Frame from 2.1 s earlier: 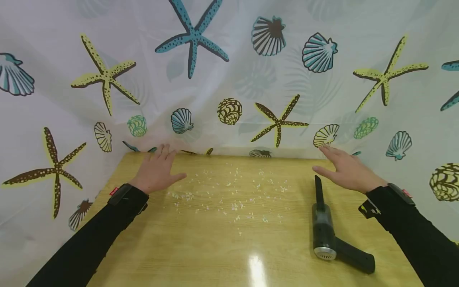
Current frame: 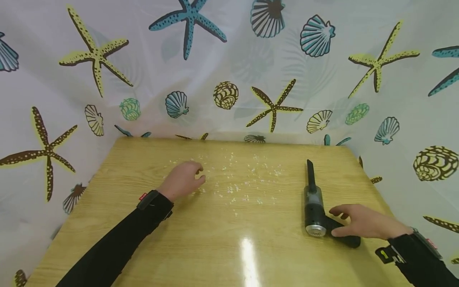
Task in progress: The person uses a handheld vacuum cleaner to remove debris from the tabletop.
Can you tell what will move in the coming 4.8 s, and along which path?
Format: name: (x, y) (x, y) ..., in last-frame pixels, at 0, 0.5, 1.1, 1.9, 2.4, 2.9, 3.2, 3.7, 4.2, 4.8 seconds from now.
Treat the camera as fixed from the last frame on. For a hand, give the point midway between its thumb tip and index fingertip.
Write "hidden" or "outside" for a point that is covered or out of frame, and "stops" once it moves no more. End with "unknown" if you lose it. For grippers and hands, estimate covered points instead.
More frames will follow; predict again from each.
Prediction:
black handheld vacuum cleaner: (314, 211) (314, 210) (316, 207) (323, 202) (319, 201) (316, 200) (315, 203) (320, 207) (321, 221) (313, 225)
left hand: (207, 174) (219, 176) (224, 177) (245, 176) (268, 178) (292, 188) (299, 195) (303, 203) (302, 213) (295, 221)
right hand: (326, 218) (320, 223) (323, 218) (328, 214) (321, 212) (319, 212) (318, 216) (321, 222) (324, 234) (314, 234)

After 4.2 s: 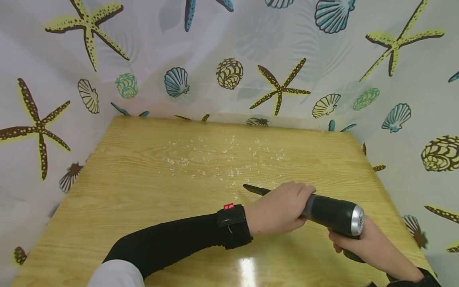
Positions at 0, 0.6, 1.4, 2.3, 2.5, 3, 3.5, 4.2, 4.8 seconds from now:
black handheld vacuum cleaner: (324, 210) (316, 214) (308, 213) (302, 208) (301, 206) (298, 202) (293, 201) stops
left hand: (305, 201) (298, 209) (292, 208) (287, 204) (286, 202) (284, 200) (280, 199) stops
right hand: (326, 223) (316, 222) (310, 220) (304, 216) (303, 214) (301, 212) (296, 210) stops

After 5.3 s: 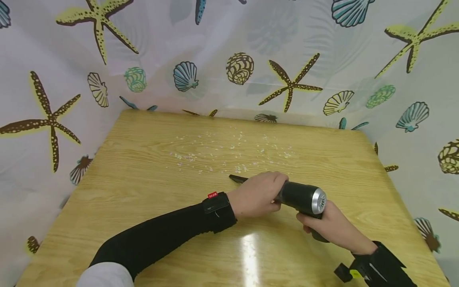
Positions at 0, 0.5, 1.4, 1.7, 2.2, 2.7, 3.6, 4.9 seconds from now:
black handheld vacuum cleaner: (292, 194) (287, 191) (285, 187) (283, 185) (279, 185) (274, 182) (272, 182) (265, 183)
left hand: (280, 193) (276, 191) (275, 186) (273, 185) (270, 184) (265, 181) (264, 182) (257, 182)
right hand: (294, 204) (290, 201) (288, 197) (286, 196) (283, 194) (277, 190) (277, 191) (270, 188)

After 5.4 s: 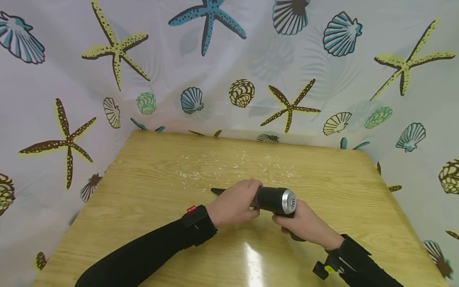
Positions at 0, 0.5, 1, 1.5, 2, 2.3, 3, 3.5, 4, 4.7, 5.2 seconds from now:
black handheld vacuum cleaner: (265, 199) (264, 196) (261, 196) (257, 194) (255, 195) (253, 195) (259, 194) (259, 193) (257, 194) (251, 193) (246, 191)
left hand: (258, 198) (258, 196) (255, 196) (252, 194) (249, 195) (247, 195) (253, 194) (253, 193) (251, 194) (246, 193) (242, 191)
right hand: (271, 205) (270, 202) (266, 202) (263, 201) (260, 201) (259, 202) (265, 200) (265, 200) (263, 202) (258, 201) (253, 199)

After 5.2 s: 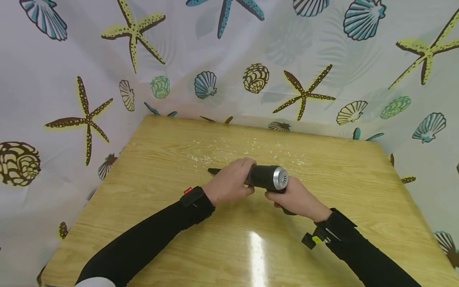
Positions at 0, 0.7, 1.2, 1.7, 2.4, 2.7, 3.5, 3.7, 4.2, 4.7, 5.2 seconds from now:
black handheld vacuum cleaner: (258, 176) (256, 179) (251, 179) (249, 178) (248, 175) (248, 174) (251, 173) (251, 173) (249, 173) (246, 171) (244, 171)
left hand: (254, 177) (250, 180) (247, 180) (245, 178) (244, 176) (243, 175) (247, 174) (247, 174) (244, 174) (242, 173) (240, 172)
right hand: (265, 184) (262, 186) (257, 186) (255, 185) (254, 182) (254, 181) (257, 180) (257, 180) (255, 180) (251, 178) (249, 177)

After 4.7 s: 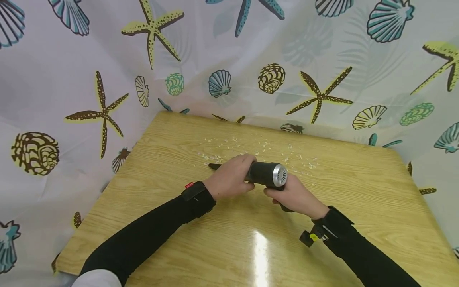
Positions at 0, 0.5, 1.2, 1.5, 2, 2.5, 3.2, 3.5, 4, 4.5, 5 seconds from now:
black handheld vacuum cleaner: (258, 172) (256, 172) (250, 171) (248, 170) (245, 171) (254, 173) (267, 176) (270, 176) (268, 174) stops
left hand: (254, 174) (252, 173) (246, 172) (244, 172) (240, 172) (248, 173) (262, 177) stops
right hand: (264, 180) (261, 179) (256, 178) (254, 178) (251, 178) (259, 180) (272, 183) (276, 184) (274, 182) stops

